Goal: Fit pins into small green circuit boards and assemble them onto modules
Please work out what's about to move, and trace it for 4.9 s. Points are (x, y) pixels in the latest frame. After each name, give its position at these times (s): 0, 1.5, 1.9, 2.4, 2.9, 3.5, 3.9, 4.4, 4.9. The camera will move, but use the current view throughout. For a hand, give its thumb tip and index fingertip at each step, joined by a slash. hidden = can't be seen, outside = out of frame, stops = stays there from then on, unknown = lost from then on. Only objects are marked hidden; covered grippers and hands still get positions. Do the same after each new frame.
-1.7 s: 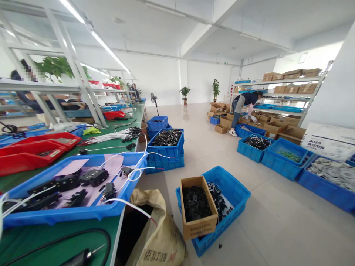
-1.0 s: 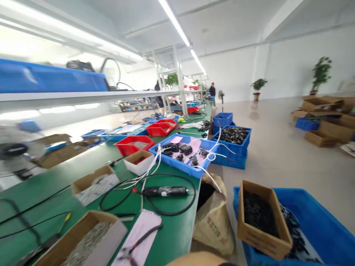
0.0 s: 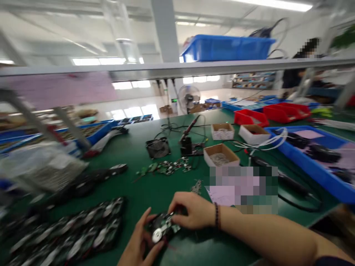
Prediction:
black module with silver disc and fitted board: (163, 228) (170, 241) (151, 218) (141, 214) (131, 210) stops
small green circuit board: hidden hidden hidden hidden hidden (167, 186) (171, 191) (176, 195) (167, 187)
left hand: (160, 237)/(149, 211) (172, 259)/(171, 232) (147, 231)/(149, 215) (136, 205)/(137, 191) (143, 166)/(141, 162) (163, 192)/(165, 182) (173, 191)/(170, 184) (177, 200)/(178, 187) (167, 190)/(166, 181)
right hand: (171, 222)/(168, 215) (174, 227)/(172, 221) (178, 205)/(176, 197) (179, 195)/(177, 188) (185, 186)/(182, 181) (198, 203)/(197, 200) (199, 199)/(200, 198) (190, 194)/(190, 194) (182, 244)/(177, 238)

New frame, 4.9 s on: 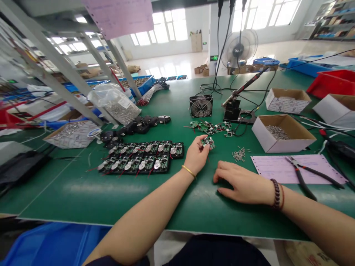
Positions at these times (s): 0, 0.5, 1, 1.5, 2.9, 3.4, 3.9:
small green circuit board: (208, 143) (203, 139) (208, 144) (215, 149) (216, 152) (214, 150) (212, 148)
left hand: (208, 145)/(208, 137) (203, 142)/(202, 133) (208, 146)/(208, 137) (215, 152)/(218, 143) (216, 156)/(220, 145) unknown
right hand: (220, 190)/(216, 184) (198, 192)/(197, 188) (223, 157)/(222, 152) (225, 147)/(223, 146) (225, 150)/(226, 153) unknown

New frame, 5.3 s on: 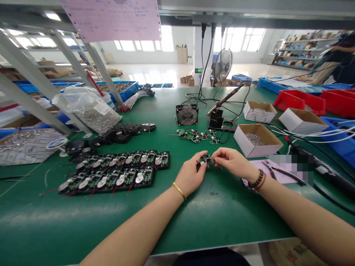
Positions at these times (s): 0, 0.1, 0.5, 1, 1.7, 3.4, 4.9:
left hand: (205, 165)/(207, 153) (205, 164)/(207, 153) (206, 165)/(208, 153) (206, 166)/(211, 156) (199, 159)/(202, 148) (207, 165)/(207, 155) (174, 145)/(173, 139)

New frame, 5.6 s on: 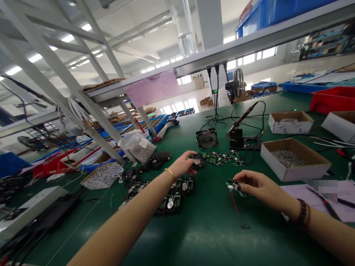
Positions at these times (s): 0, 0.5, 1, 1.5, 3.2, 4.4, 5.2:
small green circuit board: (234, 186) (227, 216) (231, 220) (233, 219) (190, 198) stops
black module with silver disc: (197, 161) (227, 221) (231, 225) (232, 224) (189, 200) stops
left hand: (192, 163)/(195, 156) (224, 241)/(218, 200) (226, 240)/(224, 209) (228, 242)/(230, 218) unknown
right hand: (237, 187)/(233, 183) (234, 212)/(229, 210) (232, 212)/(230, 212) (234, 215)/(226, 197) (253, 193)/(251, 191) (236, 185)/(240, 180) (246, 188)/(246, 190)

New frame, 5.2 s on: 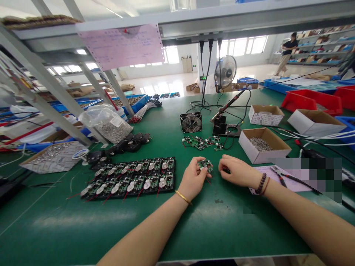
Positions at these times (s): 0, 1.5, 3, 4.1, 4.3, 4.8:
small green circuit board: (205, 166) (205, 163) (205, 165) (205, 164) (204, 162) (197, 157)
left hand: (209, 168)/(205, 161) (205, 166)/(204, 158) (205, 169)/(206, 159) (206, 167)/(206, 158) (205, 166)/(204, 157) (198, 159)/(196, 151)
right hand: (222, 170)/(222, 172) (214, 164)/(214, 160) (217, 163)/(217, 160) (211, 167)/(211, 167) (214, 167)/(212, 166) (211, 189)/(212, 186)

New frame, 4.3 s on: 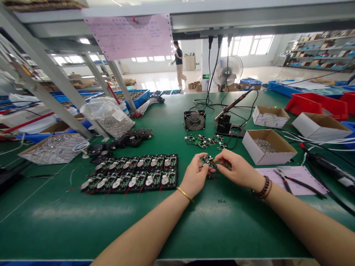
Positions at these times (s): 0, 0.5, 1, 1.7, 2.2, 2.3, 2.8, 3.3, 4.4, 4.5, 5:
small green circuit board: (208, 161) (201, 156) (208, 160) (210, 165) (217, 161) (217, 162) (220, 161) (213, 196) (212, 207) (211, 206) (82, 224)
black module with silver disc: hidden hidden hidden hidden hidden hidden (164, 151) (204, 209) (210, 213) (209, 212) (77, 228)
left hand: (208, 165)/(208, 156) (202, 157)/(200, 150) (206, 164)/(208, 154) (211, 170)/(212, 160) unknown
right hand: (218, 166)/(216, 165) (214, 189)/(214, 185) (218, 168)/(218, 171) (216, 167)/(213, 160) (222, 162)/(220, 159) (221, 162)/(220, 159) (224, 161)/(221, 159) (217, 192)/(215, 190) (213, 202)/(210, 196) (213, 201)/(212, 189) (213, 188)/(211, 177)

